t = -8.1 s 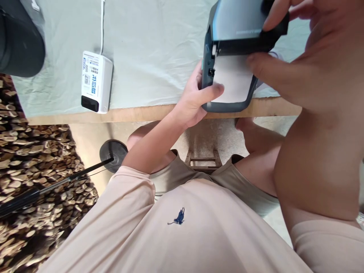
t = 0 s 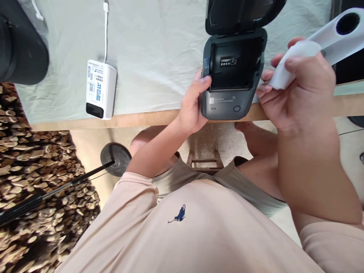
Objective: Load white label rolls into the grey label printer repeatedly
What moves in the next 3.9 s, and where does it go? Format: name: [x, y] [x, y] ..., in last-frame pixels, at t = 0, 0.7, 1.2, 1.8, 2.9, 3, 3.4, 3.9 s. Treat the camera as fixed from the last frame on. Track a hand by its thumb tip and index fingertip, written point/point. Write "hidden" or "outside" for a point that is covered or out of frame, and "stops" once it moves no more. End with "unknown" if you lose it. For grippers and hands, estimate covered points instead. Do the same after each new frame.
white label roll with narrow core: [293, 63] [266, 63] [245, 63] [235, 72] [233, 70] [233, 71] [235, 73] [233, 76]
left hand: [209, 77]/[225, 66] [210, 78]/[223, 68] [221, 80]/[233, 63] [212, 78]/[226, 70] [217, 86]/[222, 71] [217, 84]/[222, 70] [227, 86]/[226, 60] [227, 90]/[229, 70]

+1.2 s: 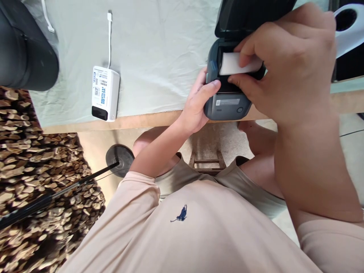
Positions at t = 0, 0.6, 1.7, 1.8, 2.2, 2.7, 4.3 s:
white label roll with narrow core: [240, 63] [230, 72] [228, 71] [229, 72] [230, 73] [229, 77] [233, 102]
left hand: [217, 81]/[229, 64] [208, 79]/[223, 71] [214, 87]/[218, 72] [213, 85]/[218, 71] [223, 86]/[221, 61] [223, 90]/[225, 71] [228, 99]/[225, 71]
right hand: [240, 83]/[245, 59] [240, 85]/[232, 71] [239, 93]/[277, 23] unknown

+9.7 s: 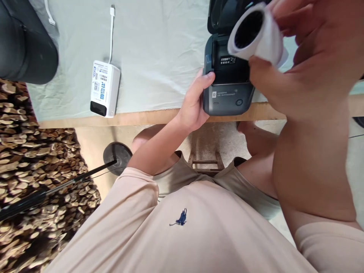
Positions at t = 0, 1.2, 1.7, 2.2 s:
grey label printer: [230, 74] [240, 78] [237, 75] [236, 75]
white label roll with wide black core: [257, 36] [240, 82] [233, 96] [227, 106]
left hand: [208, 78]/[223, 70] [229, 96]/[231, 75] [227, 90]/[227, 70] [220, 83]/[226, 69]

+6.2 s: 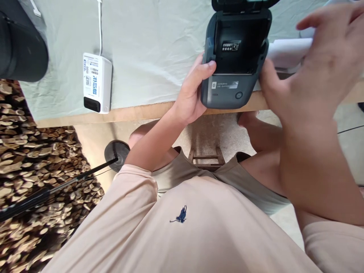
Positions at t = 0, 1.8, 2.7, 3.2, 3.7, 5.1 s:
white label roll with narrow core: [288, 54] hidden [297, 33] hidden hidden [237, 69]
left hand: [213, 65]/[225, 53] [203, 66]/[217, 56] [206, 62]/[219, 53] [208, 62]/[221, 52] [211, 64]/[221, 55] [227, 88]/[228, 56]

